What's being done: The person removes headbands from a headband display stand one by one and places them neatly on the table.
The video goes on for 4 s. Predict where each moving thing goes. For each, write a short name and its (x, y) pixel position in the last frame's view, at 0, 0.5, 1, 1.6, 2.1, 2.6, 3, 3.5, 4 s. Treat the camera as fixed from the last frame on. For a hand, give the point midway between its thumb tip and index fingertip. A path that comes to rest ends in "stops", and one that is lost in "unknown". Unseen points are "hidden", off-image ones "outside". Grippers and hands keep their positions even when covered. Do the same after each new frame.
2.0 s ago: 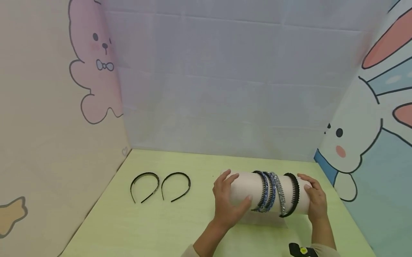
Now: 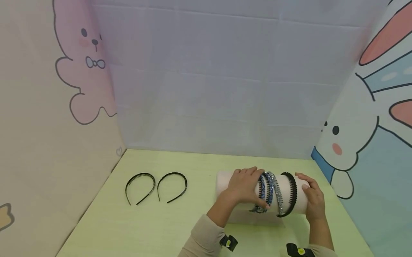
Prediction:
blue rhinestone headband: (262, 190) (261, 190) (261, 191) (254, 191) (252, 189) (247, 190) (243, 189) (239, 190) (234, 189)
left hand: (265, 187) (263, 190) (262, 190) (257, 190) (255, 190) (251, 190) (246, 188) (241, 186) (236, 183)

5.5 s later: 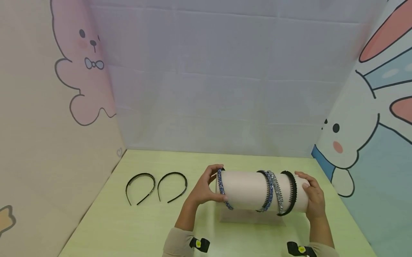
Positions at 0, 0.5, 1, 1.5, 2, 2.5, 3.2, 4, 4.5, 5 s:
blue rhinestone headband: (221, 188) (220, 187) (220, 187) (212, 189) (206, 193) (199, 196) (197, 196) (199, 192) stops
left hand: (224, 181) (222, 180) (222, 182) (214, 184) (206, 188) (198, 189) (194, 186) (199, 179) (202, 179) (203, 182)

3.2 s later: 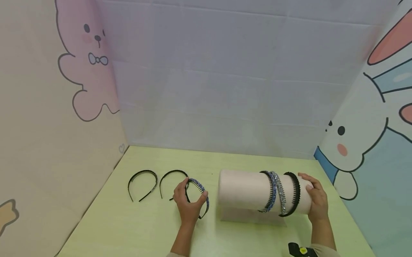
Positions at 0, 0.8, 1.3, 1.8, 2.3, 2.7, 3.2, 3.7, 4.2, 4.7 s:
left hand: (197, 185) (201, 178) (204, 178) (205, 181) (200, 180) (201, 181) (201, 179) (201, 180) (208, 185) (211, 184)

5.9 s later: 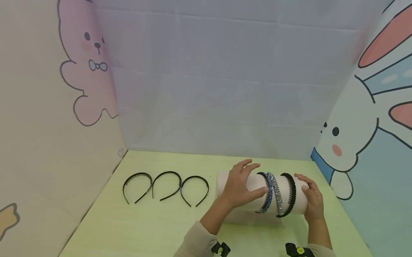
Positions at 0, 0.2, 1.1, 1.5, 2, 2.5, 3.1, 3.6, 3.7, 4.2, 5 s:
blue rhinestone headband: (269, 193) (269, 193) (268, 192) (268, 193) (266, 192) (266, 192) (256, 192) (251, 191) (249, 191) (242, 191) (236, 190)
left hand: (261, 177) (269, 179) (272, 189) (269, 190) (268, 189) (266, 190) (258, 189) (253, 189) (252, 189) (246, 188) (241, 188)

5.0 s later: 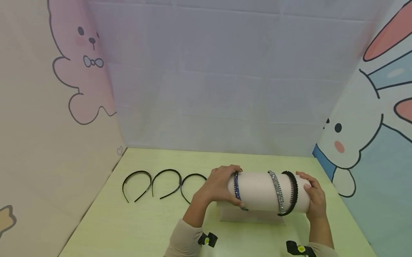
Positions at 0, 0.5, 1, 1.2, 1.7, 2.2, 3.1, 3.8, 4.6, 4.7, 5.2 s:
blue rhinestone headband: (237, 189) (232, 189) (230, 189) (229, 188) (224, 188) (220, 188) (213, 190) (207, 198) (195, 204) (193, 204) (185, 204)
left hand: (242, 187) (236, 185) (233, 184) (231, 184) (227, 185) (222, 183) (215, 185) (205, 195) (194, 197) (192, 197) (183, 196)

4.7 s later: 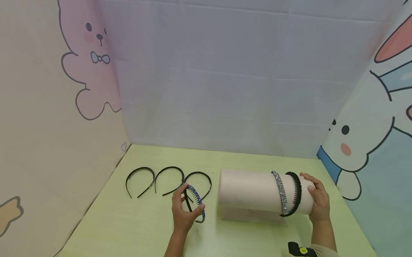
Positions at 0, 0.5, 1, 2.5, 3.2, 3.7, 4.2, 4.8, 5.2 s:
blue rhinestone headband: (195, 201) (187, 202) (174, 203) (136, 215) (130, 216) (128, 218) (126, 216) (126, 212) (126, 212)
left hand: (195, 195) (186, 193) (173, 193) (135, 203) (131, 203) (131, 203) (130, 200) stops

